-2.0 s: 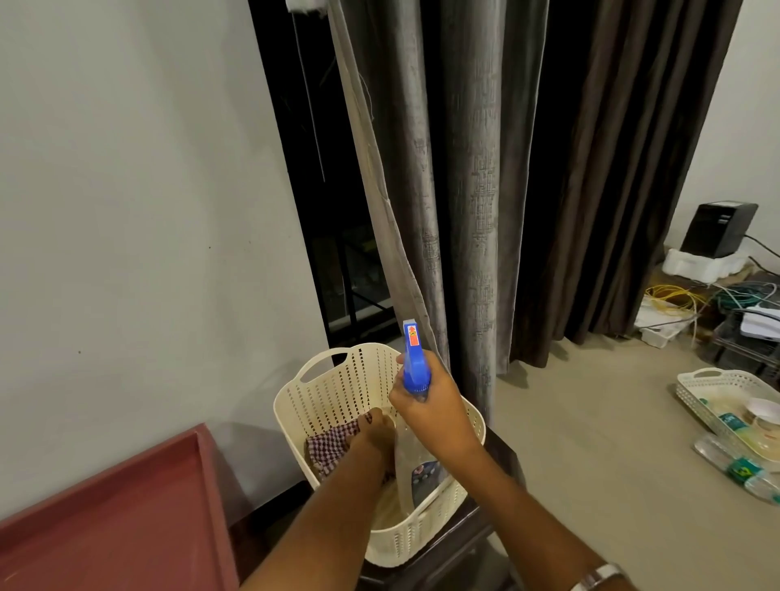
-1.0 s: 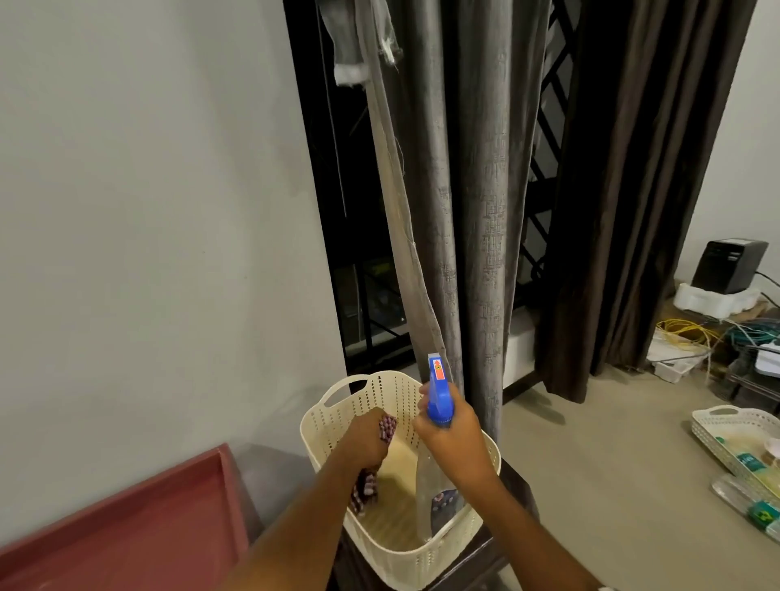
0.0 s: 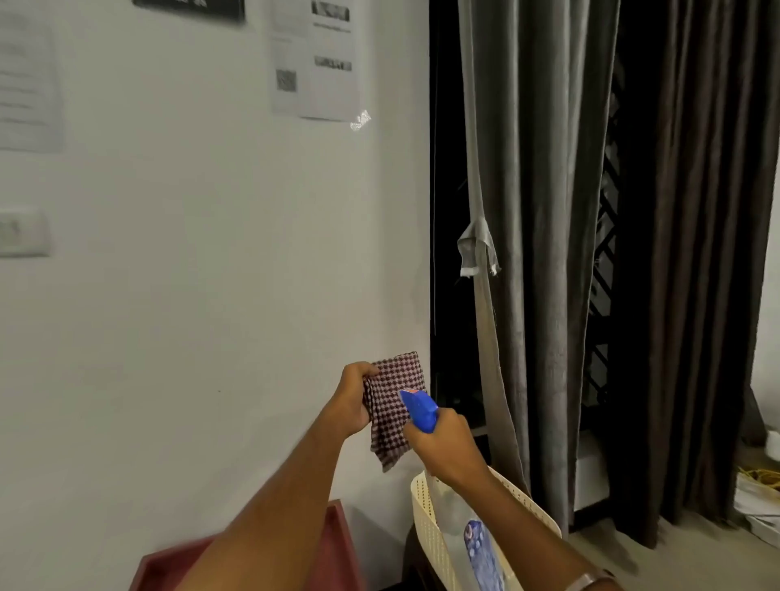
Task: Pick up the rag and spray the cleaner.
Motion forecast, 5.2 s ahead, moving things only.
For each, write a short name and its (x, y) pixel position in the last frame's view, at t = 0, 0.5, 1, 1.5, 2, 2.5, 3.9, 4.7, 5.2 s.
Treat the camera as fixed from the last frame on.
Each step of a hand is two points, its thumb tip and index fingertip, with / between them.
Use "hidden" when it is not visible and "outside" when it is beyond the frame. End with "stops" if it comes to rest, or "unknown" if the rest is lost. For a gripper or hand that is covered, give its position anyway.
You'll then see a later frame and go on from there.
checkered rag: (390, 405) (376, 397) (370, 392) (374, 391) (373, 387) (372, 389) (378, 392) (385, 401) (383, 397)
clear spray bottle with blue nozzle: (456, 506) (460, 497) (449, 511) (482, 519) (450, 530) (476, 533) (469, 532) (477, 522) (463, 539)
left hand: (378, 376)/(392, 377) (355, 362)/(372, 364) (352, 356)/(370, 360) (349, 354)/(364, 356) (352, 351)/(369, 353) (348, 352)/(364, 354) (356, 352)/(374, 355) (365, 361)/(384, 365) (366, 359)/(384, 363)
right hand: (407, 427)/(414, 432) (410, 401)/(417, 412) (391, 423)/(403, 428) (422, 418)/(433, 423) (387, 437)/(398, 441) (415, 438)/(426, 441) (408, 433)/(419, 437) (416, 417)/(427, 422) (400, 444)/(411, 445)

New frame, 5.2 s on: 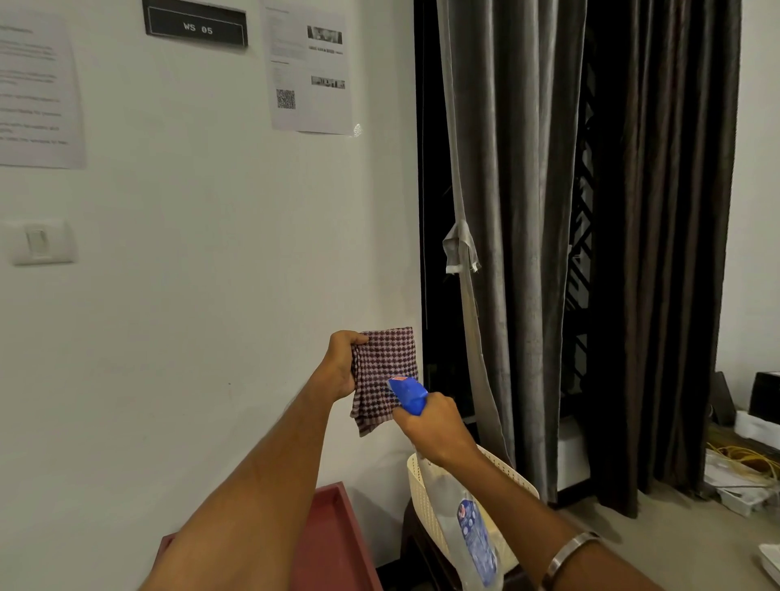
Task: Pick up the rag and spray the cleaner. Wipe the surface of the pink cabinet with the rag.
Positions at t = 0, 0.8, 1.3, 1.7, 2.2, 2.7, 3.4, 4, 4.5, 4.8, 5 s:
checkered rag: (380, 375) (412, 374) (441, 385) (450, 427) (458, 451) (452, 431) (413, 425) (351, 517) (353, 585) (333, 566) outside
clear spray bottle with blue nozzle: (450, 490) (490, 469) (495, 438) (486, 476) (490, 496) stops
left hand: (365, 344)/(380, 347) (394, 345)/(406, 347) (427, 362)/(441, 362) (442, 402)/(454, 402) (451, 424)/(460, 427) (440, 402)/(452, 402) (394, 393)/(413, 390) (328, 486)/(333, 481) outside outside outside
right hand: (396, 411)/(405, 411) (446, 394)/(453, 396) (469, 380)/(478, 386) (467, 417)/(471, 423) (469, 437)/(476, 435) (490, 472)/(508, 428) (429, 421)/(438, 402) (357, 490)/(354, 484) (350, 554)/(355, 551) (349, 587)/(341, 565) outside

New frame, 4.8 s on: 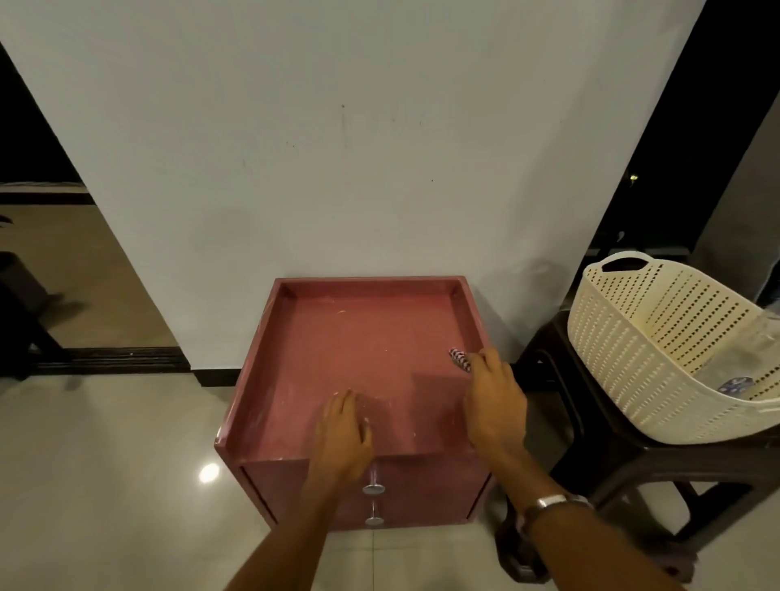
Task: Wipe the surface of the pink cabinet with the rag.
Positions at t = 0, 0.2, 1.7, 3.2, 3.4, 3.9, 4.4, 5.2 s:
checkered rag: (461, 361) (465, 419) (449, 404) (435, 368) (451, 367) (442, 360) (436, 350) (444, 336)
right hand: (479, 387)/(471, 363) (421, 440)/(424, 419) (424, 392)/(431, 364) (407, 364)/(411, 346) (427, 361)/(433, 342) (418, 352)/(423, 333) (410, 343)/(415, 324) (420, 330)/(427, 314)

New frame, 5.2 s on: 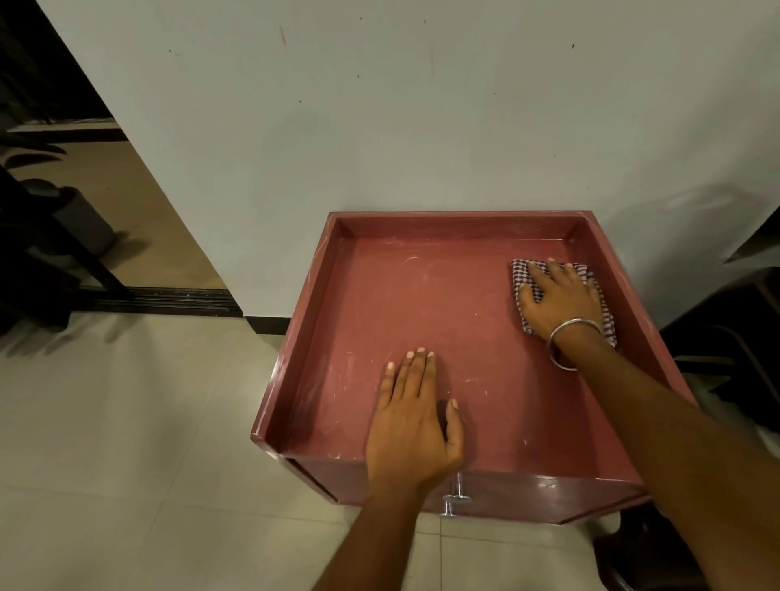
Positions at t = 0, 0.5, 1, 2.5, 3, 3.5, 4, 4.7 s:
checkered rag: (561, 299) (560, 290) (557, 278) (504, 276) (500, 284) (503, 294) (518, 304) (510, 315)
right hand: (525, 288)/(534, 265) (525, 279)/(533, 256) (524, 268)/(533, 248) (471, 267)/(479, 245) (464, 276)/(473, 253) (467, 286)/(476, 262) (481, 294)/(492, 269) (470, 303)/(482, 275)

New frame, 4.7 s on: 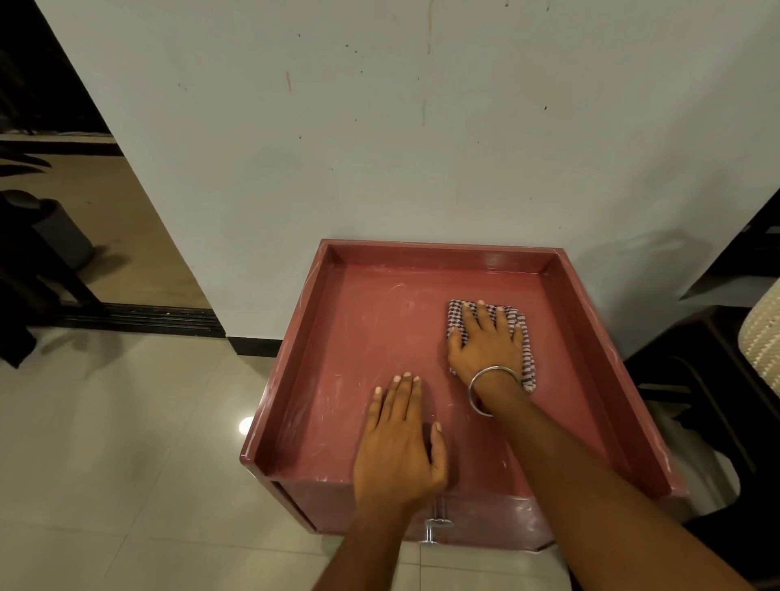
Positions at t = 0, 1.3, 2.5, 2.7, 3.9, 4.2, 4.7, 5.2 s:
checkered rag: (490, 342) (482, 377) (466, 419) (503, 420) (446, 408) (414, 396) (423, 376) (451, 365)
left hand: (435, 427)/(416, 382) (434, 427)/(413, 383) (377, 436)/(363, 382) (347, 428)/(336, 376) (344, 418)/(332, 369) stops
right hand: (454, 330)/(465, 305) (444, 365)/(454, 334) (422, 410)/(436, 370) (461, 407)/(474, 369) (409, 394)/(428, 359) (377, 386)/(394, 349) (385, 366)/(402, 334) (410, 350)/(427, 322)

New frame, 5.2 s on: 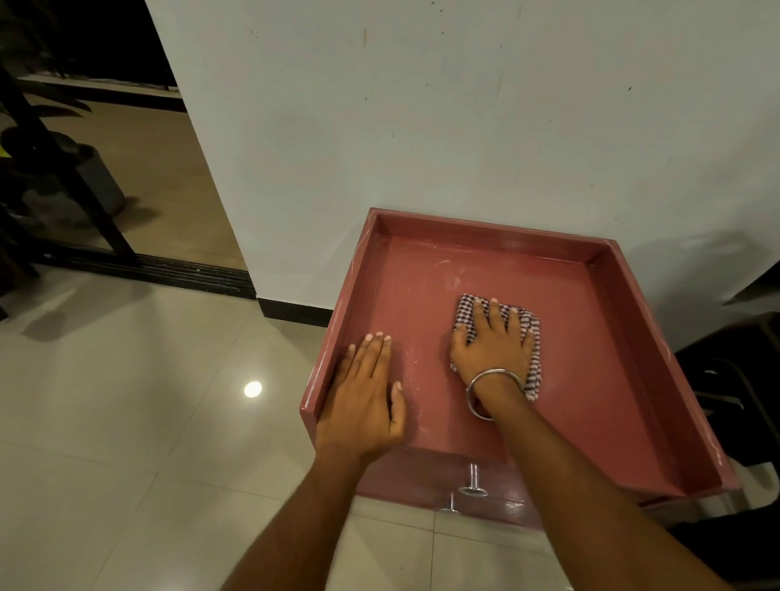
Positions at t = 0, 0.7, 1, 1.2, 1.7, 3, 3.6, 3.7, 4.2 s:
checkered rag: (497, 344) (467, 319) (481, 312) (485, 308) (488, 298) (476, 273) (463, 279) (441, 286) (450, 300)
right hand: (458, 325)/(475, 299) (434, 305)/(449, 280) (451, 298)/(463, 277) (450, 292)/(465, 272) (459, 284)/(471, 266) (443, 263)/(454, 246) (431, 268)/(443, 252) (412, 273)/(425, 256) (415, 288)/(430, 268)

